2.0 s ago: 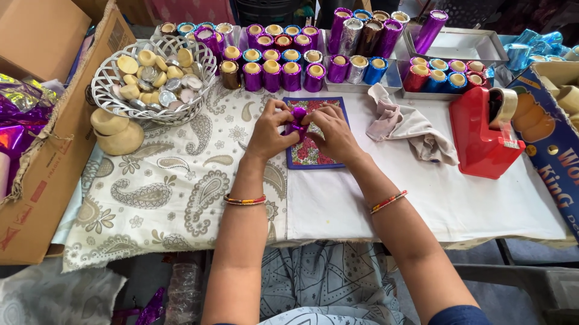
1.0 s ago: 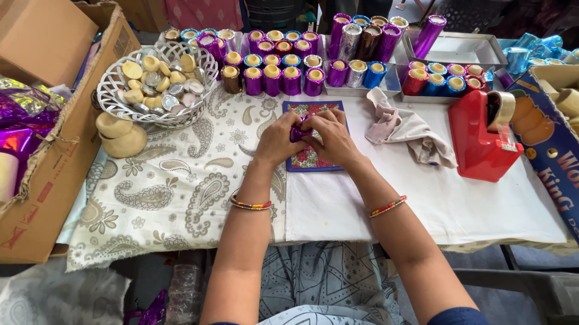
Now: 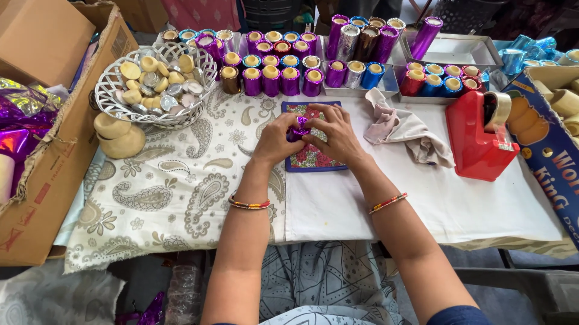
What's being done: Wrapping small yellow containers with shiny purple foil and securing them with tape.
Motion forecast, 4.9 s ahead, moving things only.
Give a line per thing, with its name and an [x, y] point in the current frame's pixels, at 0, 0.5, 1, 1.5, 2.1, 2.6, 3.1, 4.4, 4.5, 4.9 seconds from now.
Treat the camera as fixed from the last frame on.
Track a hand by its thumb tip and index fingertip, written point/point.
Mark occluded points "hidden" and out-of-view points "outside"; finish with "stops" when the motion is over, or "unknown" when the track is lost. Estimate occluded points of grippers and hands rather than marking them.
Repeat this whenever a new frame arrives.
left hand: [306, 140]/[298, 128] [306, 141]/[300, 120] [306, 138]/[304, 123] [304, 139]/[300, 123] [304, 139]/[301, 119] [306, 137]/[302, 123] [312, 138]/[305, 124] [307, 133]/[298, 119] stops
right hand: [303, 139]/[306, 126] [303, 135]/[307, 125] [304, 132]/[308, 117] [302, 134]/[304, 123] [303, 133]/[304, 119] [304, 135]/[304, 125] [506, 124]/[516, 120] unknown

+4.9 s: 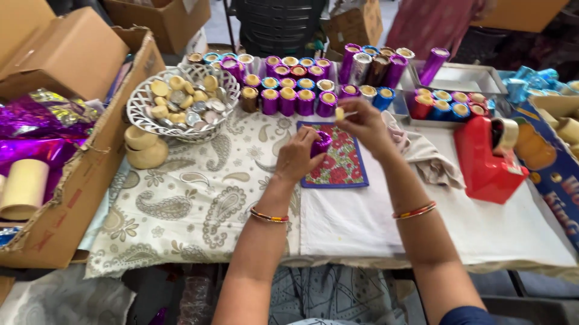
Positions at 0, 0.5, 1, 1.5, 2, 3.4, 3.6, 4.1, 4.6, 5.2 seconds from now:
small round yellow lid: [339, 114] [318, 138] [320, 138] [319, 140] [321, 141] [317, 137] stops
left hand: [323, 155]/[316, 137] [324, 154]/[309, 129] [324, 154]/[316, 131] [324, 151]/[316, 134] [325, 146]/[318, 135] [312, 136]/[314, 131] [312, 136]/[313, 132] [312, 133]/[312, 133] [312, 134]/[312, 134] [324, 156]/[313, 123]
right hand: [340, 123]/[340, 105] [318, 142]/[314, 131] [325, 141]/[319, 134] [323, 141]/[317, 136] [329, 143]/[321, 137] [320, 140]/[316, 130] [318, 141]/[315, 131] [322, 131]/[317, 131] [320, 132]/[316, 133] [329, 125]/[319, 124]

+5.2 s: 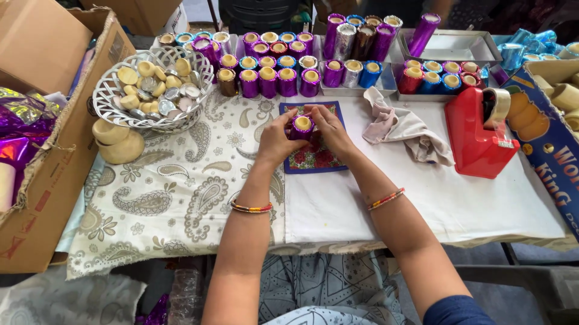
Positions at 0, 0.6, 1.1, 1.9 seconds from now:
purple foil-wrapped container: [301, 128] [232, 91] [225, 86] hidden
small round yellow lid: [302, 123] [230, 86] [224, 78] hidden
left hand: [310, 142]/[297, 108] [244, 100]/[221, 86] [231, 109]/[209, 94] [186, 214]/[185, 200]
right hand: [313, 110]/[304, 109] [299, 128]/[301, 117] [298, 128]/[301, 119] [299, 115]/[301, 107]

